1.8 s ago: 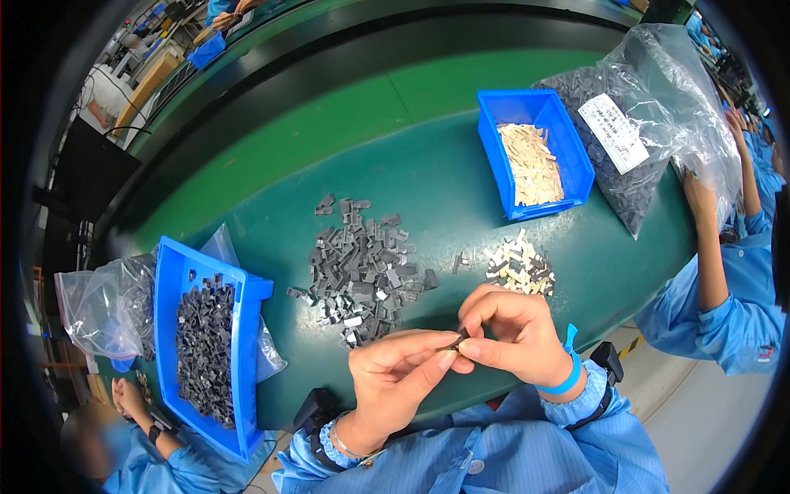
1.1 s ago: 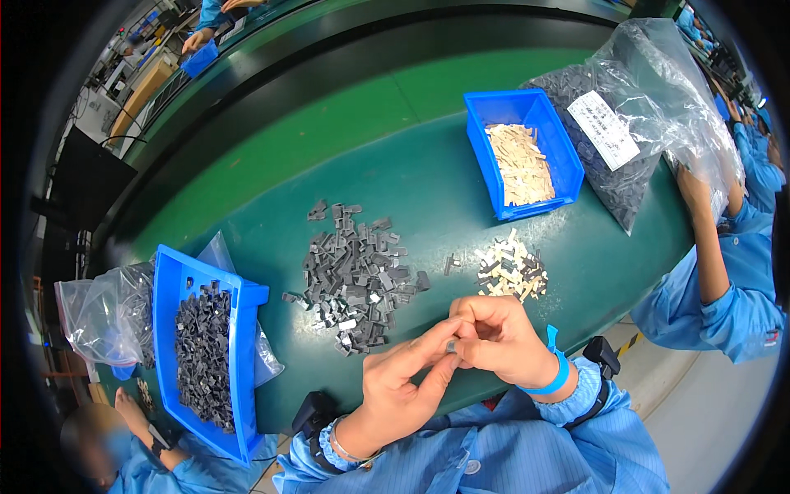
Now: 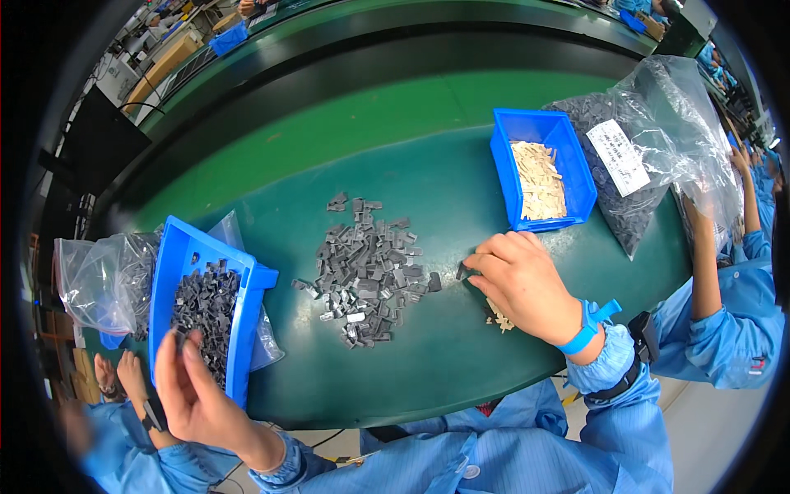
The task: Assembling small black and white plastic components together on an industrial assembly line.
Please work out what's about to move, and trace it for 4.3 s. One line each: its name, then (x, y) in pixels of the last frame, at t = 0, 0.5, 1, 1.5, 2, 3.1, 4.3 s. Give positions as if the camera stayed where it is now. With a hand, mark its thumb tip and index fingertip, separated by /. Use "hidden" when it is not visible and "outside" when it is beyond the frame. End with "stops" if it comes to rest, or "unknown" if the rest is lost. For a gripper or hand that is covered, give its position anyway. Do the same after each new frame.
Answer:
small black adhesive strip with cream backing: (464, 270) (464, 272) (456, 337) (462, 343) (459, 346) (448, 323) (445, 330)
left hand: (189, 351)/(168, 332) (371, 345)/(355, 302) (450, 349)/(470, 337) (453, 354)/(464, 349) (454, 360)/(461, 351) (444, 338)/(449, 328) (426, 341)/(431, 325)
right hand: (480, 281)/(476, 267) (475, 275)/(472, 266) (478, 349)/(475, 335) (474, 345)/(477, 332) (472, 354)/(471, 337) (465, 332)/(455, 326) (467, 326)/(459, 320)

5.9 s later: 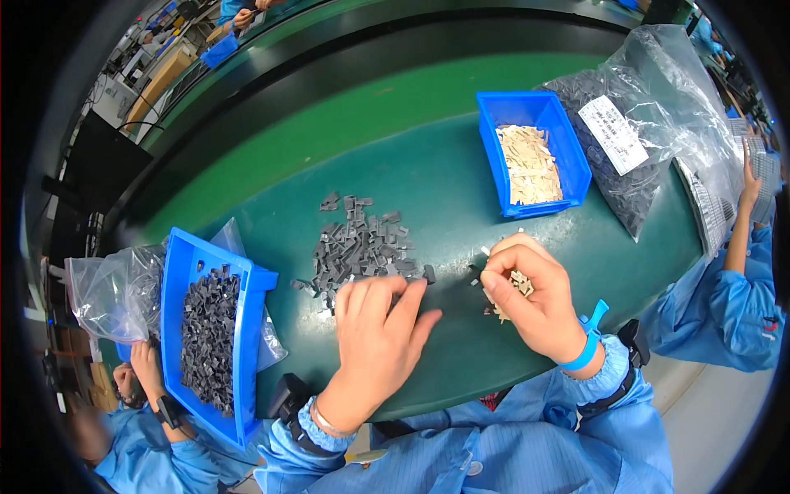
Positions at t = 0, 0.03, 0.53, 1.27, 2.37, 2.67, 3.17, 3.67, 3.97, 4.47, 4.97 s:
small black adhesive strip with cream backing: (476, 275) (479, 274) (482, 276) (462, 313) (462, 308) (462, 311) (463, 309) (462, 310) (459, 312) hidden hidden
small black plastic housing: (430, 273) (430, 273) (440, 291) (458, 322) (449, 314) (453, 318) (452, 322) (453, 322) (455, 321) (456, 327) (464, 339)
left hand: (430, 318)/(422, 286) (427, 311)/(420, 279) (430, 283)/(429, 266) (453, 327)/(462, 318) (443, 329)/(448, 294) (447, 334)/(454, 304) (450, 338)/(455, 308) (449, 340)/(453, 310) (446, 337)/(451, 310) (452, 344)/(455, 300) (462, 349)/(471, 311)
right hand: (488, 282)/(492, 279) (492, 278)/(496, 276) (492, 281)/(496, 280) (458, 346)/(470, 309) (470, 320)/(473, 313) (468, 323)/(471, 317) (466, 320)/(470, 317) (463, 325)/(474, 323) (457, 328)/(472, 323) (472, 334)/(471, 328) (466, 338)/(479, 336)

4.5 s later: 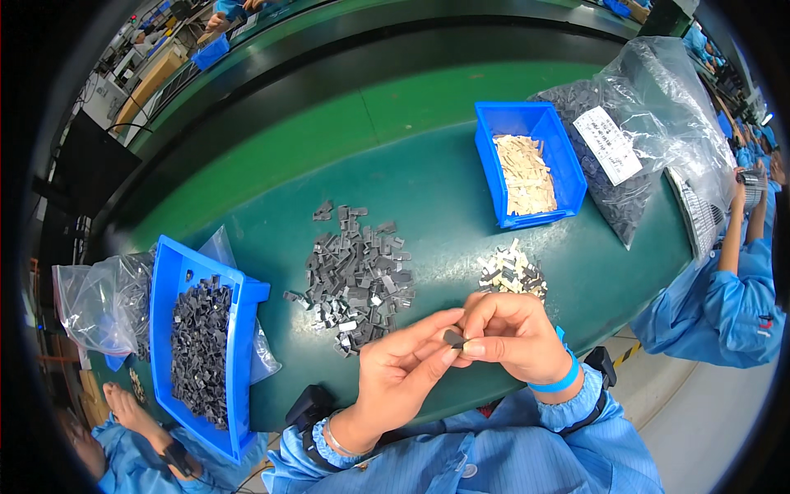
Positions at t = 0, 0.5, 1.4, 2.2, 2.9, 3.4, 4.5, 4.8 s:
small black plastic housing: (454, 338) (462, 350) (253, 366) hidden hidden hidden hidden hidden
small black adhesive strip with cream backing: hidden hidden hidden hidden hidden (467, 291) (455, 334) (448, 333)
left hand: (451, 355)/(453, 312) (460, 359)/(469, 322) (251, 380)/(244, 349) (432, 348)/(436, 315) (443, 338)/(443, 306) (433, 321)/(443, 297) (452, 350)/(459, 336) (446, 345)/(451, 334)
right hand: (471, 346)/(470, 339) (463, 348)/(476, 347) (509, 308)/(510, 296) (491, 294)/(489, 283) (491, 290)/(491, 282) (476, 297)/(483, 289) (466, 338)/(470, 327) (466, 342)/(464, 329)

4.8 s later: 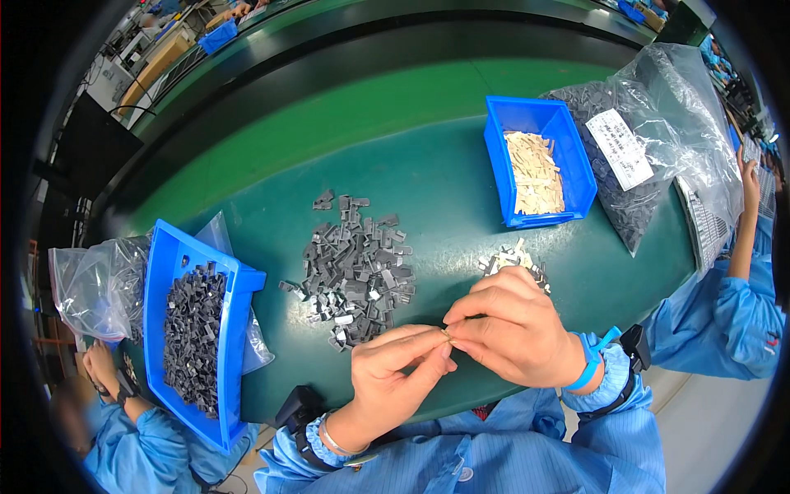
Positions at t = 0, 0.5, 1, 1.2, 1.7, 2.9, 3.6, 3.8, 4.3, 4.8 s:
small black adhesive strip with cream backing: (447, 333) (439, 322) (441, 328) (444, 335) (441, 331) (428, 343) (453, 386) (458, 381) (477, 302) (467, 306)
small blue bin of cream paper strips: (538, 162) (538, 162) (538, 162) (538, 162) (538, 162) (524, 168) (518, 176) stops
cream backing paper piece: hidden (462, 328) (445, 338) (446, 341) hidden hidden hidden hidden hidden hidden
left hand: (444, 345)/(450, 335) (435, 336)/(443, 329) (441, 343)/(445, 329) (436, 344)/(440, 328) (434, 343)/(436, 325) (423, 350)/(417, 337) (440, 398)/(454, 403) (438, 390)/(448, 388) (395, 312)/(394, 291) (392, 300)/(396, 286)
right hand: (465, 344)/(465, 331) (475, 322)/(468, 319) (459, 340)/(453, 334) (457, 341)/(450, 335) (449, 336)/(438, 330) (566, 177)/(567, 145) (470, 384)/(470, 377) (468, 377)/(471, 370) (490, 308)/(494, 305) (479, 312)/(483, 310)

